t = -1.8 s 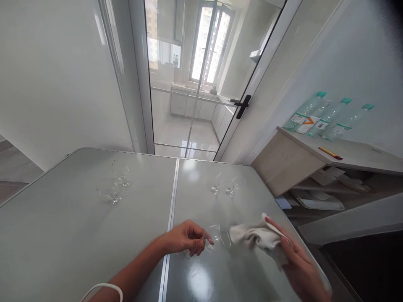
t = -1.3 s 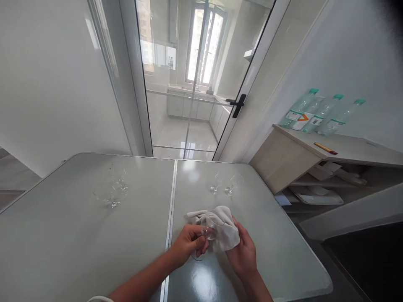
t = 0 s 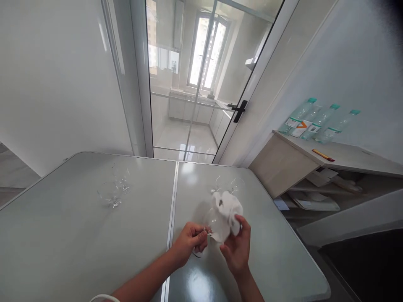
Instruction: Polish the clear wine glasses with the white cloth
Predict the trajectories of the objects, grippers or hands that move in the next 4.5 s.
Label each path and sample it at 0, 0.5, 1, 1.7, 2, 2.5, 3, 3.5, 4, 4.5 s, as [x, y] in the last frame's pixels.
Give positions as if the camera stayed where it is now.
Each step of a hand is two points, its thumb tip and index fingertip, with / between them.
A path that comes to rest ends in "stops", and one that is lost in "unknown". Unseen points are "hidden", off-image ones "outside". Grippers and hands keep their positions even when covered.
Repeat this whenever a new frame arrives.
white cloth: [227, 212] [217, 233] [203, 217] [198, 215] [196, 214] [193, 211] [194, 264] [195, 248] [197, 237] [197, 237]
clear wine glass: [213, 226] [221, 248] [203, 232] [208, 222] [200, 216] [201, 216] [199, 221] [194, 220] [199, 229] [195, 223]
left hand: [208, 231]/[206, 246] [216, 254]/[209, 260] [203, 237]/[204, 239] [206, 231]/[203, 243] [203, 225]/[201, 235] [199, 221]/[196, 227] [198, 220]/[201, 209] [199, 223]/[197, 208] [200, 226]/[199, 209] [201, 227]/[195, 207]
right hand: [223, 242]/[234, 217] [235, 226]/[219, 235] [206, 234]/[195, 228] unknown

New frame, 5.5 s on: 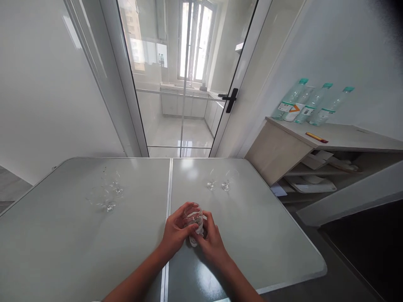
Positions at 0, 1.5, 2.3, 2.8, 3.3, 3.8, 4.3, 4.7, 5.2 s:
white cloth: [198, 229] [190, 216] [199, 229] [198, 229] [198, 201] [202, 219] [204, 209] [204, 203] [198, 224]
clear wine glass: [195, 221] [205, 235] [187, 212] [194, 208] [197, 183] [194, 184] stops
clear wine glass: [101, 200] [101, 200] [101, 200] [101, 200] [101, 200] [101, 200] [102, 198] [174, 207] [189, 223]
left hand: [195, 223]/[192, 203] [205, 247]/[208, 223] [192, 215]/[184, 199] [198, 217]/[188, 195] [189, 209]/[190, 205] [126, 197]/[127, 195] [118, 193]/[90, 196] [181, 210]/[175, 192] [193, 225]/[196, 212]
right hand: [193, 231]/[194, 224] [195, 218]/[199, 219] [201, 235]/[189, 224] [205, 236]/[192, 213] [203, 206]/[194, 186] [204, 222]/[197, 207] [209, 205]/[207, 203] [207, 207]/[211, 202] [198, 234]/[193, 203]

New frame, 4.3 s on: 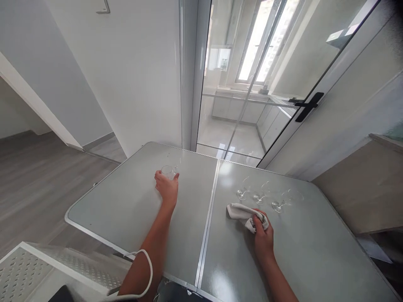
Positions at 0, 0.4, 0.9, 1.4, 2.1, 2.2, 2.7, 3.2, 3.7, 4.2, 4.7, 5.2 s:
white cloth: [247, 216] [250, 211] [243, 226] [249, 229] [242, 232] [245, 231] [249, 227] [256, 240] [253, 247] [252, 235] [264, 226] [235, 204]
clear wine glass: [168, 174] [221, 200] [233, 220] [232, 230] [234, 230] [238, 229] [243, 224] [246, 235] [242, 244] [245, 233] [236, 220] [236, 219]
left hand: [177, 174]/[161, 169] [225, 207]/[222, 189] [234, 226]/[240, 214] [244, 237]/[246, 240] [230, 229]/[226, 236] [231, 227]/[227, 235] [239, 233]/[241, 225] [241, 248]/[244, 243] [238, 252]/[233, 253] [230, 234]/[240, 222] [231, 224]/[236, 227] [223, 221]/[230, 210]
right hand: [254, 214]/[251, 212] [254, 215]/[258, 212] [242, 235]/[240, 205] [251, 226]/[247, 217] [248, 243]/[234, 222] [249, 244]/[235, 227] [250, 222]/[244, 208] [256, 253]/[241, 240] [250, 257]/[238, 237] [248, 222]/[241, 220] [269, 233]/[267, 215] [241, 218]/[233, 205]

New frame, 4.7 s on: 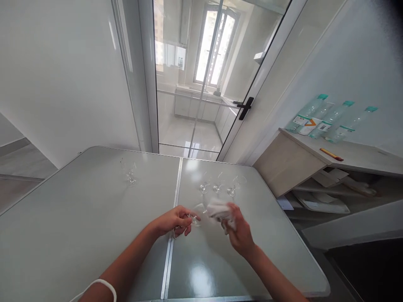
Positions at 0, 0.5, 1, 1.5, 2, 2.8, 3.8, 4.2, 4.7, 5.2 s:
white cloth: [222, 214] [198, 200] [204, 211] [204, 207] [204, 212] [209, 211] [212, 213] [209, 212] [212, 212] [208, 214]
clear wine glass: [196, 216] [196, 213] [194, 207] [194, 210] [198, 212] [199, 206] [201, 218] [203, 214] [205, 213] [198, 207]
left hand: [195, 220]/[200, 221] [189, 219]/[195, 206] [192, 208]/[187, 209] [190, 215]/[184, 218] [195, 217]/[185, 223] [195, 218]/[188, 222] [196, 222]/[190, 226] [201, 222]/[194, 224] [201, 219]/[197, 218] [194, 209]/[190, 205]
right hand: [226, 218]/[223, 203] [205, 211]/[197, 202] [208, 206]/[202, 200] [205, 217]/[201, 204] [205, 218]/[198, 205] [222, 201]/[212, 196] [207, 218]/[203, 212] [214, 215]/[207, 209] [211, 214]/[209, 209] unknown

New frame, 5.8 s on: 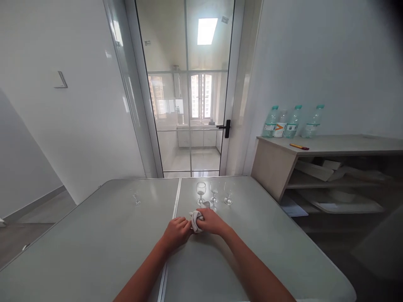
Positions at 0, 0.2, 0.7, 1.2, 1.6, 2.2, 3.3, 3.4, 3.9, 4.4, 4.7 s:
white cloth: [196, 221] [202, 223] [199, 205] [202, 222] [193, 215] [197, 221] [199, 224] [196, 221] [202, 224] [199, 217] [197, 228]
clear wine glass: [195, 223] [200, 223] [194, 218] [202, 224] [191, 219] [191, 213] [190, 214] [187, 213] [192, 216] [188, 211] [189, 215]
left hand: [193, 226]/[190, 229] [195, 226]/[192, 224] [189, 217]/[184, 226] [194, 227]/[190, 232] [194, 220]/[193, 224] [182, 208]/[185, 207] [193, 217]/[189, 205] [190, 213]/[185, 203] [196, 219]/[192, 206] [190, 213]/[185, 203] [192, 217]/[187, 204]
right hand: [197, 220]/[200, 220] [200, 208]/[200, 216] [199, 222]/[191, 207] [199, 214]/[198, 219] [193, 214]/[191, 212] [196, 219]/[196, 219] [197, 228]/[199, 227] [195, 226]/[197, 224] [200, 224]/[198, 221] [200, 218]/[196, 216] [196, 230]/[189, 215]

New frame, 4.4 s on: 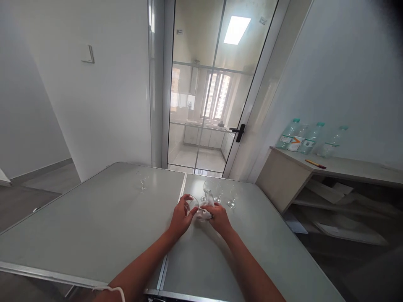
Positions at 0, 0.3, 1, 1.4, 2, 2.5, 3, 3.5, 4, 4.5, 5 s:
white cloth: [203, 213] [200, 223] [203, 209] [204, 212] [216, 198] [203, 214] [203, 220] [210, 229] [197, 218] [194, 221] hidden
clear wine glass: [193, 206] [195, 209] [194, 206] [194, 207] [188, 199] [197, 210] [198, 212] [185, 201] [187, 202] [194, 204] [219, 205]
left hand: [196, 208]/[192, 197] [197, 212]/[194, 198] [197, 209]/[191, 196] [197, 211]/[193, 197] [189, 203]/[182, 192] [199, 214]/[194, 199] [199, 216]/[197, 201] [190, 202]/[183, 192] [193, 204]/[185, 191] [196, 208]/[190, 195] [184, 197]/[181, 192]
right hand: [204, 215]/[200, 212] [200, 225]/[194, 209] [204, 213]/[198, 208] [206, 215]/[199, 211] [215, 209]/[209, 197] [204, 205]/[205, 199] [203, 208]/[204, 201] [206, 215]/[208, 220] [203, 234]/[187, 221] [198, 233]/[187, 221] [216, 228]/[213, 222]

